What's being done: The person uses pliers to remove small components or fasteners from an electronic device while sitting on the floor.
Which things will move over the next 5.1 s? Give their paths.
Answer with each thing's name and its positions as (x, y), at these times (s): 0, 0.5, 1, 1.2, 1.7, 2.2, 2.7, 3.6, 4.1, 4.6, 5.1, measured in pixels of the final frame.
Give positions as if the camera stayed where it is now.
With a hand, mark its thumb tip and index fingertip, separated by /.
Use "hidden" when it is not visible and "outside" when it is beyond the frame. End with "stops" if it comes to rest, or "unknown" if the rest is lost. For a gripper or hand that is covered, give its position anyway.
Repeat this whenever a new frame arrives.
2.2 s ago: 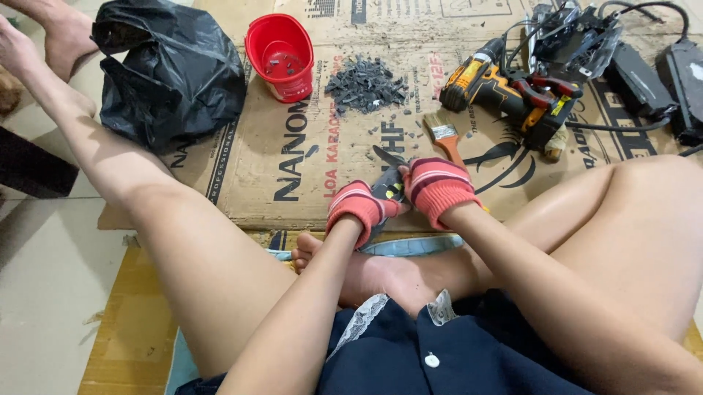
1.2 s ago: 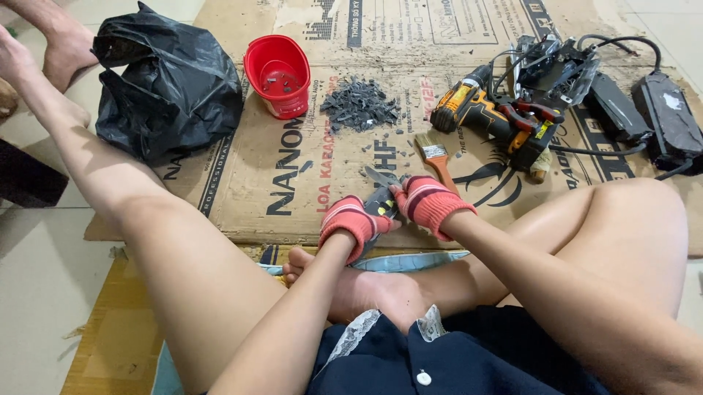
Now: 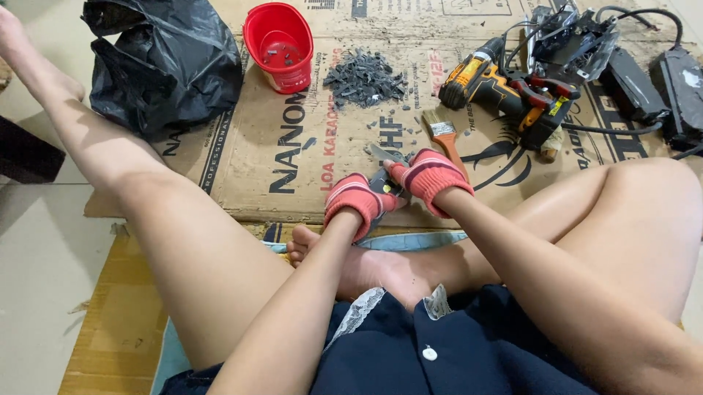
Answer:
yellow-handled knife: (391, 158) (390, 155) (409, 100) (408, 131) (395, 158) (390, 159) (383, 175) (399, 162) (400, 167) (392, 158) (387, 158)
right hand: (390, 165)/(413, 189) (383, 170)/(408, 171) (398, 144)/(426, 130) (398, 146)/(415, 143) (403, 167)/(415, 175) (401, 170)/(411, 179) (396, 179)/(401, 193) (410, 171)/(416, 179) (406, 174)/(416, 184) (395, 169)/(414, 179) (389, 168)/(411, 173)

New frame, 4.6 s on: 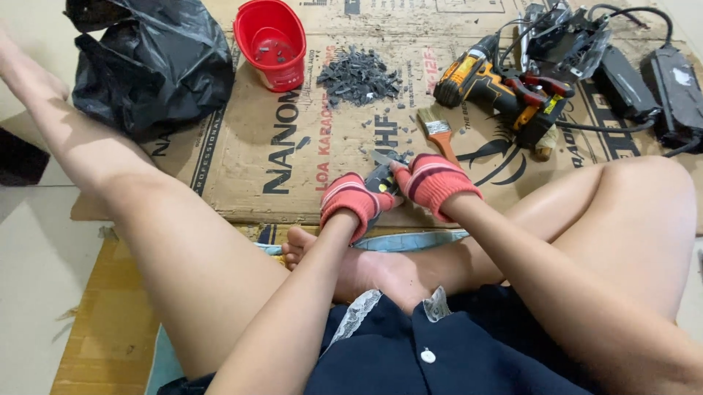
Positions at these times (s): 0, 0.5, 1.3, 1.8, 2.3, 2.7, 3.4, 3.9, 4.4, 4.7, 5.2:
yellow-handled knife: (389, 162) (384, 161) (413, 100) (401, 155) (396, 154) (396, 162) (391, 178) (410, 144) (443, 160) (448, 166) (408, 178)
gray coated circuit board: (379, 182) (377, 186) (385, 183) (387, 184) (386, 179) (383, 184) (382, 182) (387, 181) (401, 181) (403, 189) (392, 205)
left hand: (405, 209)/(347, 197) (404, 208)/(349, 197) (400, 209)/(352, 196) (402, 209)/(358, 195) (397, 204)/(361, 193) (403, 205)/(355, 193) (398, 207)/(361, 195) (400, 206)/(362, 195) (417, 205)/(369, 183) (411, 192)/(368, 178) (378, 154)/(362, 176)
right hand: (393, 173)/(412, 183) (386, 172)/(408, 177) (406, 129)/(410, 127) (413, 161)/(417, 167) (404, 166)/(419, 173) (406, 176)/(412, 179) (395, 186)/(401, 199) (420, 158)/(419, 166) (434, 151)/(422, 171) (437, 165)/(427, 175) (411, 189)/(411, 166)

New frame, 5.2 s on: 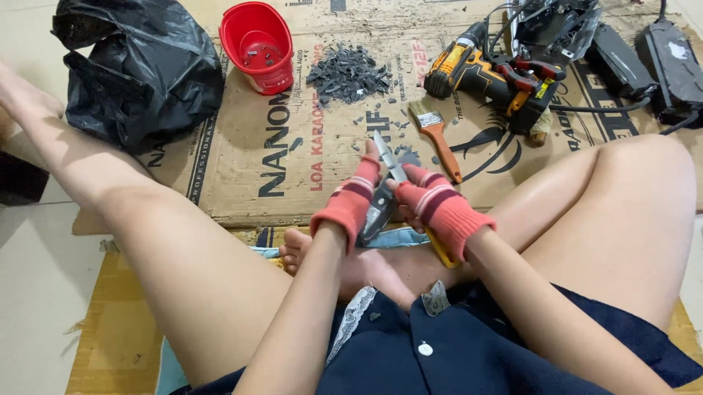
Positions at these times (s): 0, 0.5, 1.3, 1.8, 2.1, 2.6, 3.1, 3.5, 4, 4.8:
yellow-handled knife: (399, 176) (436, 173) (435, 188) (428, 191) (430, 181) (434, 179) (436, 176) (436, 188) (435, 182) (386, 140)
gray coated circuit board: (378, 206) (399, 184) (399, 184) (399, 184) (399, 184) (399, 184) (399, 184) (399, 184) (400, 185) (383, 190)
left hand: (367, 153)/(354, 176) (388, 171)/(338, 141) (387, 169)/(359, 161) (387, 169)/(369, 173) (397, 175)/(376, 174) (402, 177)/(376, 170) (412, 185)/(382, 172) (413, 190)/(381, 173) (400, 215)/(370, 187) (387, 224)/(368, 204)
right hand: (402, 187)/(401, 163) (408, 166)/(395, 176) (394, 192)/(392, 185) (394, 197)/(392, 195) (407, 166)/(405, 190) (407, 162)/(413, 191) (403, 166)/(416, 189) (406, 183)/(412, 191) (435, 188)/(431, 190) (402, 150)/(407, 154)

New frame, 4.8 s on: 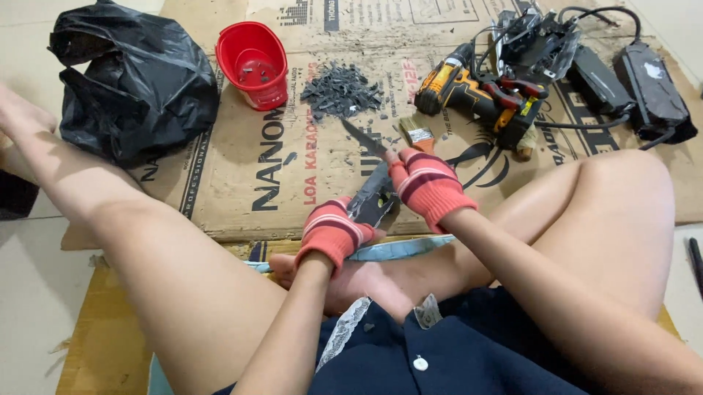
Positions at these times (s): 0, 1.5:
yellow-handled knife: (377, 149) (389, 167)
right hand: (391, 159)/(396, 163) (401, 180)/(409, 182)

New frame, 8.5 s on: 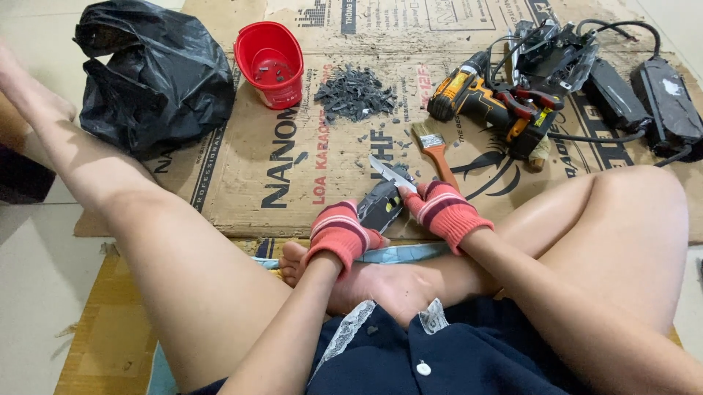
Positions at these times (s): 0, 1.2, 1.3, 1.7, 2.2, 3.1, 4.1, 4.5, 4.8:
yellow-handled knife: (400, 181) (388, 173) (388, 173) (385, 172) (380, 173) (405, 118) (385, 171) (398, 175) (401, 178)
gray coated circuit board: (380, 204) (378, 205) (378, 206) (379, 206) (378, 206) (383, 201) (380, 202) (396, 200) (396, 200)
left hand: (379, 241)/(357, 217) (383, 239)/(356, 213) (382, 238)/(356, 213) (381, 237)/(355, 214) (383, 236)/(356, 213) (385, 238)/(354, 217) (391, 230)/(351, 177) (394, 222)/(387, 164) (397, 218)/(391, 167)
right hand: (401, 194)/(412, 201) (387, 183)/(412, 187) (387, 184)/(413, 187) (391, 181)/(412, 186) (389, 180)/(408, 187) (393, 136)/(412, 137) (392, 181)/(408, 186) (401, 183)/(410, 189) (403, 187)/(410, 191)

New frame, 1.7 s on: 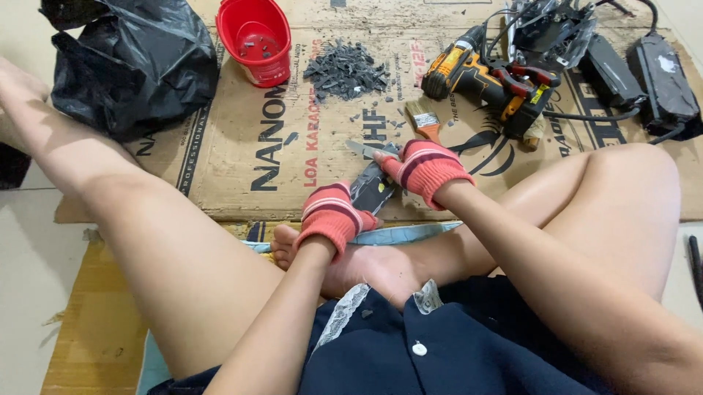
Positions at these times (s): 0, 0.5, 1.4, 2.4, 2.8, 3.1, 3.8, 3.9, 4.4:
yellow-handled knife: (376, 154) (371, 155) (396, 95) (376, 153) (389, 157) (392, 160) stops
gray coated circuit board: (370, 189) (369, 188) (374, 184) (371, 184) (387, 182) stops
left hand: (372, 220)/(346, 198) (374, 219)/(347, 196) (376, 221)/(344, 200) (382, 213)/(341, 159) (385, 205)/(378, 145) (388, 201)/(381, 148) (389, 204)/(376, 156) stops
right hand: (382, 163)/(403, 168) (379, 161)/(399, 168) (384, 115)/(403, 116) (383, 162)/(400, 168) (392, 164)/(401, 171) (395, 169)/(401, 173) (400, 169)/(406, 178) stops

